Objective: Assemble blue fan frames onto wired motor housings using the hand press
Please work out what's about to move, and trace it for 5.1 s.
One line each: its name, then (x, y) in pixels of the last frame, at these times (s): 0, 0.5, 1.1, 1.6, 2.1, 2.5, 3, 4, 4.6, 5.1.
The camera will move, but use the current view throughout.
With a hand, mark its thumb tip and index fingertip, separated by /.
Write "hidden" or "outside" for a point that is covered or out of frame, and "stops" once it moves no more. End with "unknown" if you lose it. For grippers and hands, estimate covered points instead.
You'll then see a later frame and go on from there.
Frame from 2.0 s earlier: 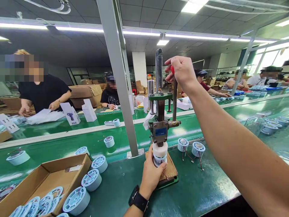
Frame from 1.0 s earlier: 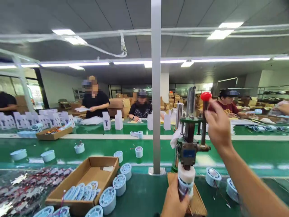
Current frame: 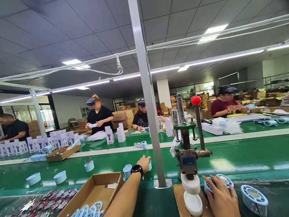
blue wired motor housing: (210, 187) (228, 198) stops
blue wired motor housing: (148, 165) (159, 215) (160, 215) outside outside outside outside outside outside outside
blue wired motor housing: (128, 171) (128, 171) (139, 170) (129, 180) stops
round blue fan frame: hidden hidden hidden hidden hidden (99, 198) outside outside outside outside
left hand: (152, 165)/(151, 160) (167, 216)/(155, 205) (143, 170)/(142, 167) (134, 173)/(133, 170) (103, 212)/(101, 210) (105, 189)/(103, 190) outside outside/(164, 211) outside/(167, 213) unknown

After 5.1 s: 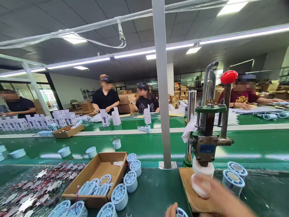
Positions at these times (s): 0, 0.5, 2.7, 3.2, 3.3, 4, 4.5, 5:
blue wired motor housing: (188, 201) (190, 184) (204, 181) hidden hidden hidden (278, 208) (278, 208)
blue wired motor housing: (117, 144) (117, 144) hidden (135, 140) (144, 140) (169, 211) (170, 204) outside
round blue fan frame: (188, 196) (190, 180) (204, 177) hidden hidden hidden (279, 201) (279, 201)
round blue fan frame: hidden hidden hidden hidden hidden hidden (116, 160) outside

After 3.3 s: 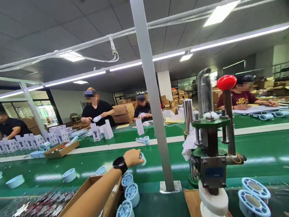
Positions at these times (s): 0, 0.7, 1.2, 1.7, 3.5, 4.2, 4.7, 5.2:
blue wired motor housing: (142, 159) outside outside outside outside outside (213, 213) outside
round blue fan frame: hidden hidden (93, 215) outside (214, 209) (215, 213) (211, 204) (217, 212)
left hand: (144, 163)/(140, 160) (108, 207)/(107, 202) (110, 195)/(114, 193) outside (221, 213)/(212, 189) outside/(205, 183) outside/(201, 184) (161, 158)/(161, 154)

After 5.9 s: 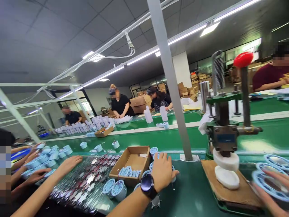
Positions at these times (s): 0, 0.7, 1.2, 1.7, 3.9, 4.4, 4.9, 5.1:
blue wired motor housing: (172, 174) (165, 171) (199, 204) (198, 204) (197, 203) (199, 207) stops
star-shaped metal disc with wires: (155, 202) (164, 202) (170, 203) (177, 202) (204, 204) (203, 205) stops
left hand: (177, 171)/(170, 161) (154, 211)/(162, 196) (172, 209)/(173, 192) (179, 208)/(179, 196) unknown

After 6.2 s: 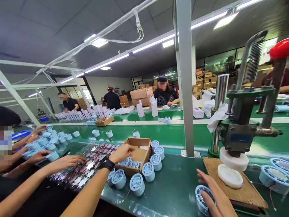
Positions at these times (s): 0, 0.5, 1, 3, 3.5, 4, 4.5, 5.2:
press lever with red knob: (280, 49) (280, 49) (280, 49) (280, 49) hidden outside (288, 40) (288, 40)
blue wired motor housing: (205, 200) (207, 203) (208, 205) (226, 163) (225, 162) (225, 165) (227, 163) (222, 162)
blue wired motor housing: (136, 135) (136, 135) (136, 135) (136, 135) (136, 135) (136, 135) (136, 135) (166, 131)
round blue fan frame: hidden (139, 149) (180, 190) (227, 160) (225, 159) (226, 161) (228, 159) (224, 159)
left hand: (136, 152)/(137, 152) (139, 144)/(135, 148) (175, 187)/(176, 195) (236, 167)/(228, 150) (232, 170)/(216, 143) (233, 171)/(228, 157) (228, 178)/(227, 164) (170, 133)/(167, 130)

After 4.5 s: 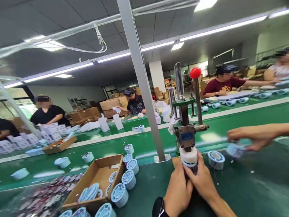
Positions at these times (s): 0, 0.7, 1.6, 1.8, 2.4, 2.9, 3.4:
blue wired motor housing: (190, 166) (187, 166) (247, 181) stops
blue wired motor housing: (129, 148) (138, 148) (156, 188) (156, 188) (181, 211) (181, 210) (181, 209)
round blue fan frame: (190, 162) (187, 163) (247, 177) stops
round blue fan frame: hidden hidden hidden (112, 172) (160, 215) (160, 210) (181, 206)
left hand: (190, 181)/(189, 167) (143, 148)/(141, 145) (115, 178)/(112, 178) (112, 170)/(108, 172) outside/(158, 196) outside/(159, 194) outside/(176, 186)
right hand: (186, 168)/(194, 152) (185, 164)/(192, 150) (202, 186)/(197, 172) (160, 200)/(152, 181) outside/(173, 211) outside/(179, 195) outside/(181, 189)

